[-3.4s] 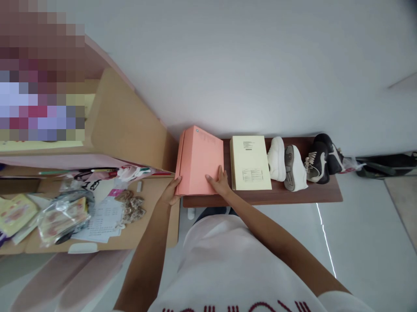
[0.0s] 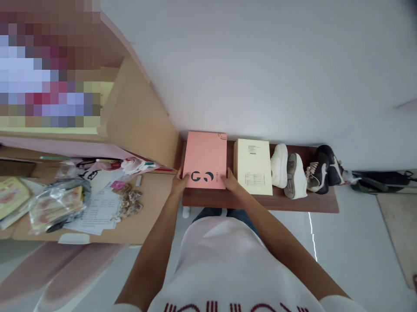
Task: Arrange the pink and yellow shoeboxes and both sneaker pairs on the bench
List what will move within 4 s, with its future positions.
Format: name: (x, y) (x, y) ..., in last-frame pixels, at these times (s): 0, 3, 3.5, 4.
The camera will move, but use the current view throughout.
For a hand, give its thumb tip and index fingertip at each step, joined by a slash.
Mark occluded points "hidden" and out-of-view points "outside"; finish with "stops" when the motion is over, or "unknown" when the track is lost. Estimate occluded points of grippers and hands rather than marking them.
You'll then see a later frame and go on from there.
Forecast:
left hand: (191, 173)/(184, 166) (249, 175)/(244, 171) unknown
right hand: (219, 174)/(225, 167) (264, 179)/(258, 172) (275, 177)/(275, 168) unknown

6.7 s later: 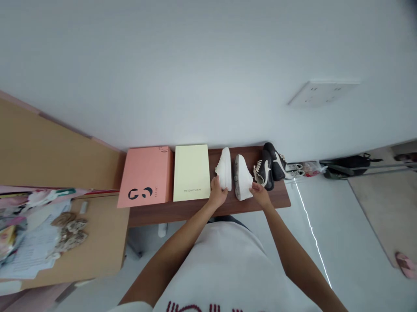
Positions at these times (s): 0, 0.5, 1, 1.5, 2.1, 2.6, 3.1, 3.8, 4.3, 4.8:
white sneaker: (243, 178) (243, 177) (244, 174) (243, 164) (241, 164) stops
black sneaker with cream laces: (263, 172) (263, 172) (263, 172) (263, 172) (263, 172) (263, 172) (263, 172) (263, 167) (258, 164) (259, 164)
right hand: (248, 188)/(250, 184) (246, 198)/(249, 197) (247, 192)/(246, 186) (244, 183)/(244, 182) (243, 184)/(242, 183) (243, 183)/(242, 183) (272, 174)/(268, 172) (276, 179)/(277, 173) stops

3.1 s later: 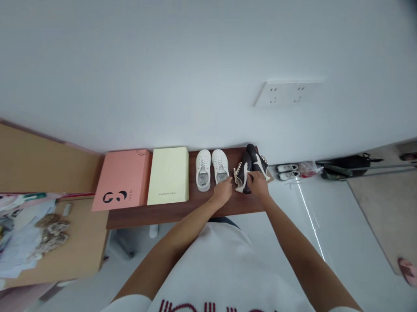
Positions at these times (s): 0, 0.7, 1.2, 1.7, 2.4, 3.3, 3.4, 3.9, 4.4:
pink shoebox: (123, 179) (123, 179) (123, 179) (123, 179) (123, 179) (123, 179) (123, 179) (122, 182) (114, 185)
black sneaker with cream laces: (242, 173) (244, 170) (239, 167) (241, 167) (241, 164) (242, 168) stops
left hand: (229, 187)/(231, 181) (250, 192)/(247, 189) (248, 181)/(246, 178) (248, 182)/(248, 180) (243, 175)/(243, 174) (136, 218)/(140, 214) (110, 206)/(110, 200) (87, 188)/(112, 191) (99, 211)/(107, 197)
right hand: (249, 177)/(246, 175) (257, 182)/(259, 176) (258, 183)/(260, 180) (256, 182)/(257, 179) (251, 175)/(250, 176) (193, 209)/(193, 204) (159, 203)/(161, 198) (138, 188)/(147, 187) (134, 181)/(144, 180)

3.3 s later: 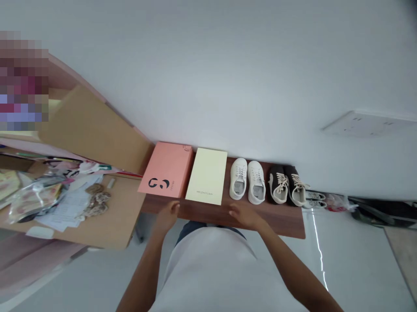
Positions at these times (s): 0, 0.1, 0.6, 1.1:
left hand: (176, 208)/(179, 204) (158, 190)/(156, 184) (142, 169)/(157, 176) (152, 192)/(156, 181)
right hand: (230, 214)/(228, 208) (203, 199)/(202, 194) (181, 179)/(185, 180) (181, 173)/(185, 174)

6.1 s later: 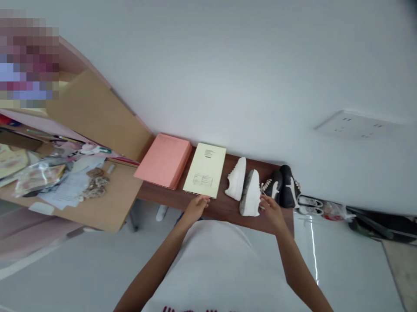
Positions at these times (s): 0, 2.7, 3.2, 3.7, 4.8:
pink shoebox: (164, 161) (162, 161) (158, 161) (156, 159) (148, 156)
left hand: (207, 201)/(211, 199) (151, 164)/(156, 166) (143, 164)/(148, 164) (136, 163)/(147, 167) (138, 167)/(146, 161)
right hand: (255, 198)/(253, 197) (166, 169)/(176, 174) (164, 173)/(171, 178) (161, 170)/(181, 170) (151, 169)/(165, 166)

